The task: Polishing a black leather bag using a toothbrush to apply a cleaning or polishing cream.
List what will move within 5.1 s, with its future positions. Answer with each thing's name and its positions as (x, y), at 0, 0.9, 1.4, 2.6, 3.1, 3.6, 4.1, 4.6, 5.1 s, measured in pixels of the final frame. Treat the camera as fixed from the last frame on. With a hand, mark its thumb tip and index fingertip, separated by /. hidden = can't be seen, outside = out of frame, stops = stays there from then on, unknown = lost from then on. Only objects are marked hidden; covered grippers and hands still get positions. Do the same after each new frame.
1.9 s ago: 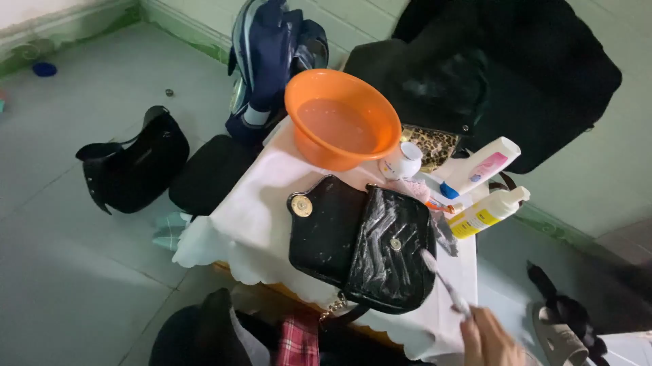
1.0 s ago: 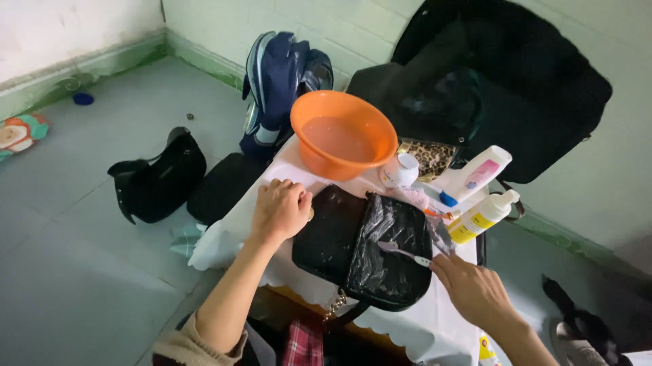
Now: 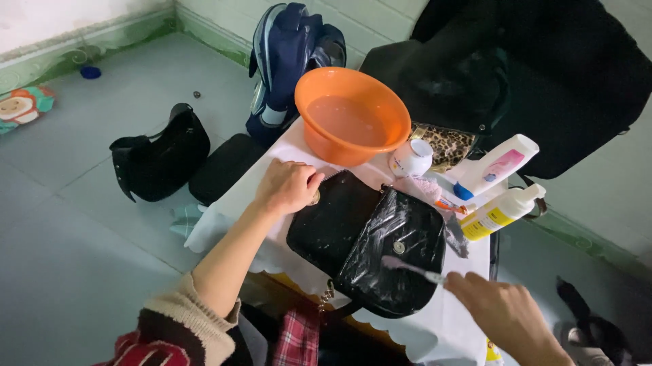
pink and white toothbrush: (422, 272) (419, 279) (426, 272) (414, 309) (423, 305) (423, 308) (423, 272) (425, 276) (436, 241)
right hand: (459, 296)/(450, 279) (453, 284)/(454, 273) (463, 299)/(458, 282) (452, 338)/(444, 333) (459, 334)/(463, 348) (460, 334)/(463, 346) (453, 283)/(443, 278) (454, 281)/(447, 281) (466, 263)/(465, 262)

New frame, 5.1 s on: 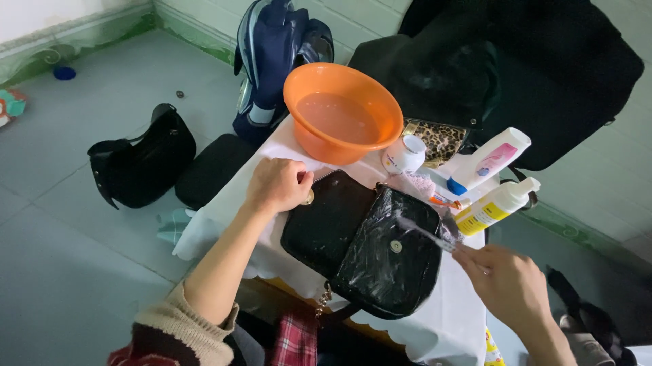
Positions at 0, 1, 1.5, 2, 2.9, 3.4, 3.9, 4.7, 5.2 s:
pink and white toothbrush: (432, 237) (416, 259) (426, 254) (433, 252) (437, 218) (429, 218) (433, 219) (435, 208) (444, 215)
left hand: (307, 175)/(294, 186) (309, 173)/(295, 186) (308, 172)/(296, 183) (307, 171)/(294, 183) (307, 172)/(296, 181) (307, 174)/(296, 182) (307, 172)/(294, 182) (320, 179)/(297, 182) (326, 207)/(297, 190)
right hand: (463, 258)/(462, 257) (444, 284)/(445, 282) (452, 277)/(454, 282) (457, 274)/(469, 296) (460, 237)/(463, 233) (454, 234)/(450, 227) (457, 229)/(452, 221) (458, 225)/(456, 218) (467, 236)/(465, 225)

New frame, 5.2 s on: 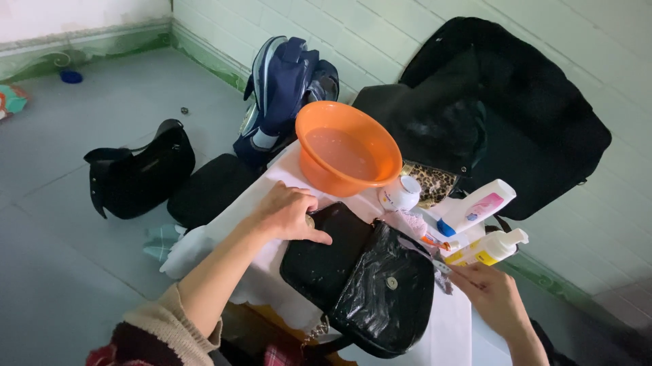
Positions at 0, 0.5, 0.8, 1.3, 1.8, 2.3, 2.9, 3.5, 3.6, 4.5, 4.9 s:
pink and white toothbrush: (434, 260) (434, 264) (433, 267) (450, 276) (450, 268) (448, 272) (430, 286) (425, 321) (438, 309) (426, 310) (431, 306)
left hand: (326, 239)/(301, 220) (327, 241)/(305, 218) (328, 238)/(306, 218) (330, 239)/(307, 218) (330, 237)/(304, 218) (329, 236)/(305, 219) (330, 237)/(306, 218) (330, 233)/(312, 215) stops
right hand: (455, 283)/(453, 272) (459, 286)/(456, 279) (460, 290)/(455, 280) (475, 298)/(473, 292) (475, 289)/(476, 288) (472, 296)/(474, 294) (444, 313)/(447, 314) (445, 354)/(444, 353) (457, 344)/(458, 345) (450, 345)/(448, 335) (452, 344)/(449, 340)

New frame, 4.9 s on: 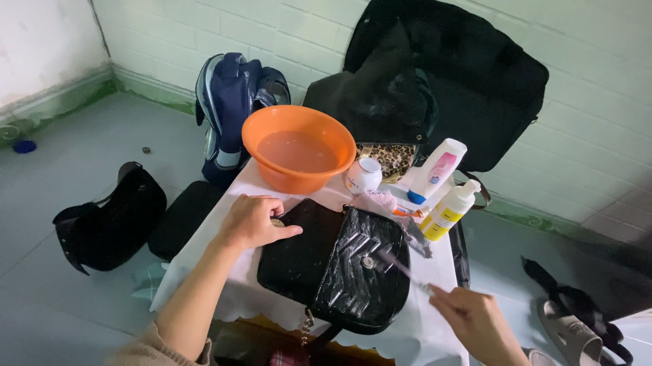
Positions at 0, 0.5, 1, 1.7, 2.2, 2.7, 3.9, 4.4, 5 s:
pink and white toothbrush: (412, 276) (414, 288) (424, 280) (424, 268) (415, 267) (404, 274) (405, 258) (399, 258) (397, 254)
right hand: (437, 306)/(435, 303) (442, 318)/(441, 311) (449, 310)/(451, 305) (447, 296)/(450, 296) (439, 296)/(436, 286) (431, 300)/(426, 291) (429, 281)/(428, 275) (421, 281)/(423, 277) (417, 274)/(421, 276)

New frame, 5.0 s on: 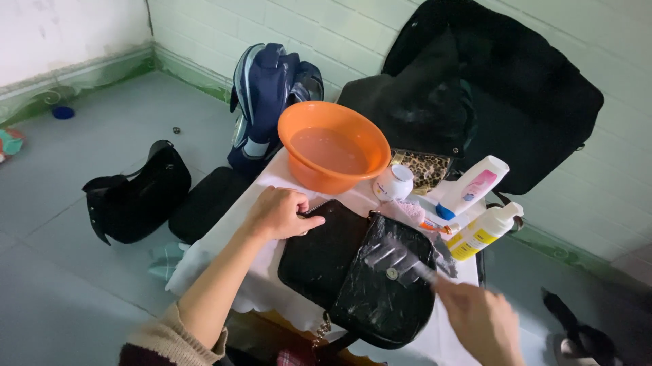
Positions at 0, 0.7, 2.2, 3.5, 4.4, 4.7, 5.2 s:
pink and white toothbrush: (420, 267) (399, 260) (404, 273) (394, 285) (425, 276) (423, 285) (422, 302)
right hand: (439, 291)/(443, 294) (422, 281)/(422, 276) (428, 291)/(439, 314) (424, 308)/(416, 297) (452, 305)/(447, 297) (452, 313)/(450, 305) (458, 337)/(455, 324)

